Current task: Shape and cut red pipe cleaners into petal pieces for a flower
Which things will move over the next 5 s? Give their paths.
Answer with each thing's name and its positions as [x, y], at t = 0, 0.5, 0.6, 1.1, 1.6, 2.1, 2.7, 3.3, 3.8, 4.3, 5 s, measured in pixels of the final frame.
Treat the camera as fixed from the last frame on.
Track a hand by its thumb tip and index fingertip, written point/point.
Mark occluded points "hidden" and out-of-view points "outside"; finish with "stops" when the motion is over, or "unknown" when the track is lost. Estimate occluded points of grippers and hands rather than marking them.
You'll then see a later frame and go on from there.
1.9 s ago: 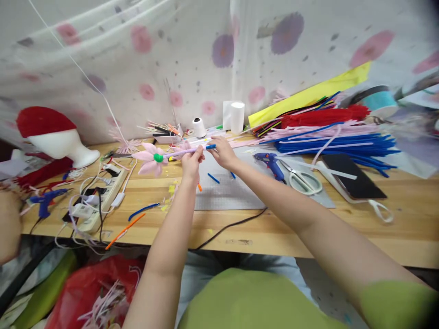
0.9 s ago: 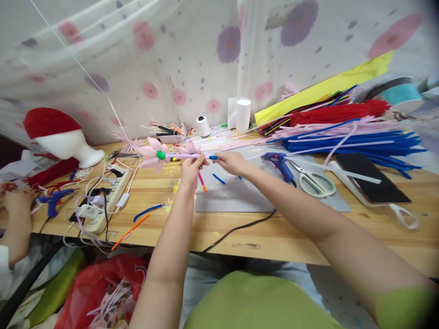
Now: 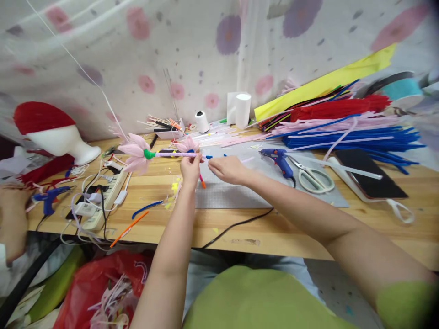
pink flower with green base and pale pink stem: [152, 154] [157, 156] [149, 158] [158, 158] [163, 149] [159, 152] [155, 161] [149, 160] [160, 160] [146, 161] [147, 157]
left hand: [202, 152]/[201, 156] [201, 151]/[200, 156] [199, 151]/[198, 156] [204, 153]/[202, 159] [206, 154]/[203, 159] [207, 154]/[203, 158] [204, 152]/[202, 157] [203, 154]/[201, 158] [207, 156]/[209, 159] [204, 155]/[201, 159] [200, 153]/[197, 159]
right hand: [210, 167]/[211, 168] [211, 166]/[211, 170] [209, 168]/[211, 171] [213, 160]/[214, 162] [217, 150]/[217, 154] [216, 150]/[218, 153] [216, 162]/[217, 165] [213, 170]/[212, 172] [217, 160]/[217, 165] [216, 156]/[216, 161] [215, 162]/[214, 165]

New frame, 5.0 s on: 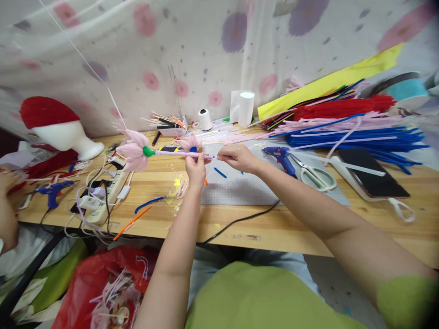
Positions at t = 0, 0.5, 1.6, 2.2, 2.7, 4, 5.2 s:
pink flower with green base and pale pink stem: [152, 152] [156, 149] [161, 144] [164, 141] [153, 149] [159, 177] [155, 162]
white-handled scissors: [313, 175] [313, 175] [313, 175] [313, 175] [313, 175] [326, 179] [228, 166]
left hand: [204, 149]/[200, 155] [205, 146]/[204, 151] [214, 155]/[203, 155] [219, 164]/[202, 157] [210, 163]/[195, 159] [205, 156]/[200, 162] [210, 157]/[201, 160]
right hand: [218, 158]/[217, 162] [217, 151]/[217, 156] [214, 154]/[216, 159] [217, 157]/[218, 160] [228, 148]/[225, 148] [327, 183]/[330, 185] [222, 174]/[229, 173]

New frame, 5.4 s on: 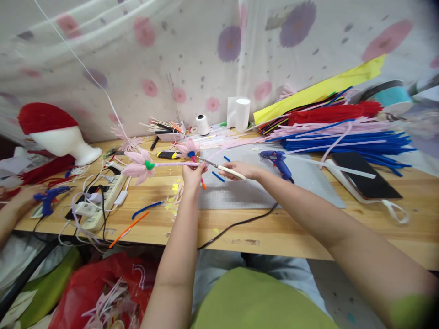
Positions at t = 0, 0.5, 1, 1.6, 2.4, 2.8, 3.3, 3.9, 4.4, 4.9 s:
pink flower with green base and pale pink stem: [152, 165] [147, 162] [146, 163] [149, 174] [158, 173] stops
white-handled scissors: [224, 169] [222, 167] [226, 171] [235, 172] stops
blue hot glue gun with long glue stick: [276, 161] [276, 161] [276, 161] [272, 159] [244, 164] stops
right hand: [216, 175]/[225, 176] [226, 170]/[229, 167] [230, 172]/[230, 173] [266, 164]/[271, 164] [237, 171]/[243, 175] stops

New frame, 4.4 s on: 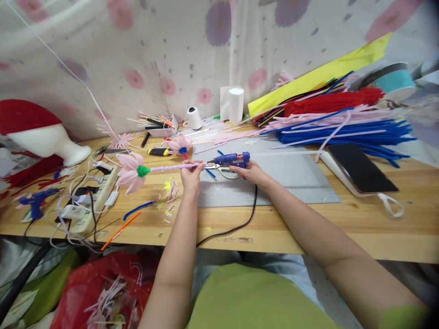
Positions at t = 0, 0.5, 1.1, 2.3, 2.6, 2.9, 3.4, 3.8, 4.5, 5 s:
pink flower with green base and pale pink stem: [146, 170] [147, 171] [149, 170] [151, 175] [151, 175] [149, 174] [147, 166] [145, 166] [148, 164] [160, 157]
blue hot glue gun with long glue stick: [235, 161] [235, 162] [277, 153] stops
left hand: [205, 163]/[192, 164] [205, 162]/[192, 163] [207, 162]/[194, 163] [208, 160]/[196, 163] [208, 160]/[196, 163] [208, 160]/[196, 162] [209, 164]/[195, 163] [206, 163]/[194, 162] [212, 166]/[199, 164] [184, 151]/[189, 155]
right hand: [229, 168]/[232, 169] [229, 169]/[233, 170] [269, 158]/[274, 158] [209, 165]/[211, 162] [209, 164]/[210, 161] [210, 161]/[212, 161] [210, 164]/[209, 161] [212, 159]/[211, 161] [208, 161]/[210, 168] [213, 158]/[217, 164]

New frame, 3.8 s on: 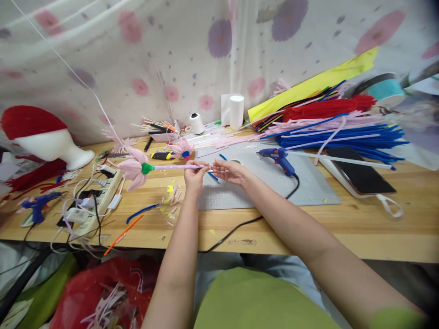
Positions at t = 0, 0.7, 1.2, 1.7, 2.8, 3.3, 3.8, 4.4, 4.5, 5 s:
pink flower with green base and pale pink stem: [150, 168] [153, 167] [165, 160] [163, 158] [164, 158] [166, 159] [168, 157] [163, 158] stops
left hand: [209, 166]/[197, 165] [215, 168]/[202, 167] [188, 155]/[193, 158] [190, 155]/[192, 157] [192, 156]/[193, 158] [193, 157]/[195, 160] [192, 155]/[198, 160] [188, 154]/[192, 160] stops
right hand: [215, 162]/[214, 164] [211, 164]/[213, 171] [215, 162]/[220, 167] [219, 160]/[219, 166] [219, 163]/[220, 169] [222, 164]/[221, 173] [220, 167]/[221, 174] [222, 164]/[222, 174] [222, 165]/[222, 173] [218, 166]/[219, 172]

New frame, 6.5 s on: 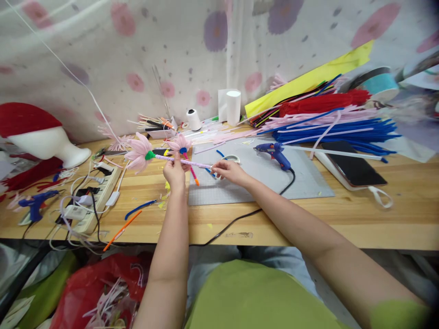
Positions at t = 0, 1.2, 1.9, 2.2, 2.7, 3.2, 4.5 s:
pink flower with green base and pale pink stem: [153, 156] [137, 155] [141, 161] [159, 158] [163, 166] [153, 168] [161, 168]
pink flower with blue base and magenta stem: [182, 150] [182, 153] [179, 139] [183, 131] [177, 136] [158, 150] [160, 150]
left hand: [177, 152]/[182, 160] [139, 170]/[141, 173] [169, 159]/[172, 160] [185, 155]/[182, 153] [190, 156]/[186, 147] [179, 156]/[176, 157] [186, 157]/[178, 154]
right hand: [213, 170]/[213, 171] [191, 175]/[193, 169] [202, 155]/[205, 156] [199, 155]/[204, 154] [195, 163]/[195, 162] [197, 164]/[199, 158] [204, 167]/[204, 168]

